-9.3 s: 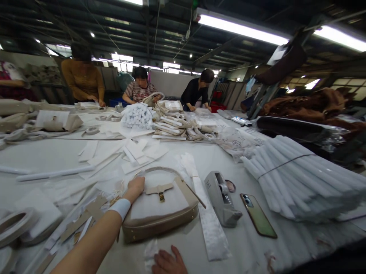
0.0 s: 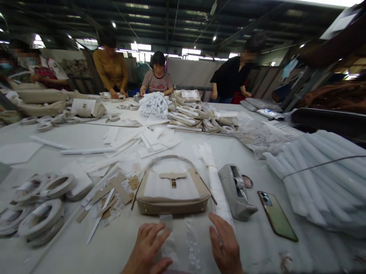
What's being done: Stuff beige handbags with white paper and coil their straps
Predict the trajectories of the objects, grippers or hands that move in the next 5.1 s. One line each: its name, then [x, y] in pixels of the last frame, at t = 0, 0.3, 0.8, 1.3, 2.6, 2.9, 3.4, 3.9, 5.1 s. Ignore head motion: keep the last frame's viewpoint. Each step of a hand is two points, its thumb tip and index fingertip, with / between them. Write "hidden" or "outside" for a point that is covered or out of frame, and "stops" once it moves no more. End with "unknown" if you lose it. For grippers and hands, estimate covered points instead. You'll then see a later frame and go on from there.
left hand: [166, 254]/[168, 230] outside/[172, 252] [167, 270]/[170, 248] unknown
right hand: [211, 226]/[208, 212] [198, 255]/[191, 243] [198, 255]/[192, 242] [198, 256]/[193, 242] [183, 214]/[178, 194] [183, 217]/[178, 197] [184, 218]/[179, 198] [166, 168]/[166, 165] [194, 203]/[187, 197]

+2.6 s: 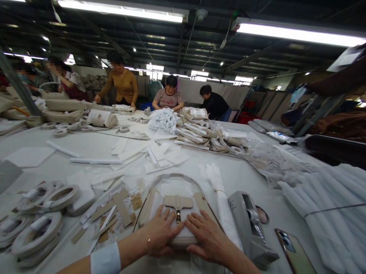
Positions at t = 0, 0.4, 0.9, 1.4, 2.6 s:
left hand: [172, 254]/[186, 220] [168, 261]/[184, 225] [179, 257]/[185, 226] unknown
right hand: [189, 252]/[184, 224] [188, 256]/[183, 227] [188, 256]/[183, 227] [172, 191]/[171, 186] [200, 237]/[193, 229]

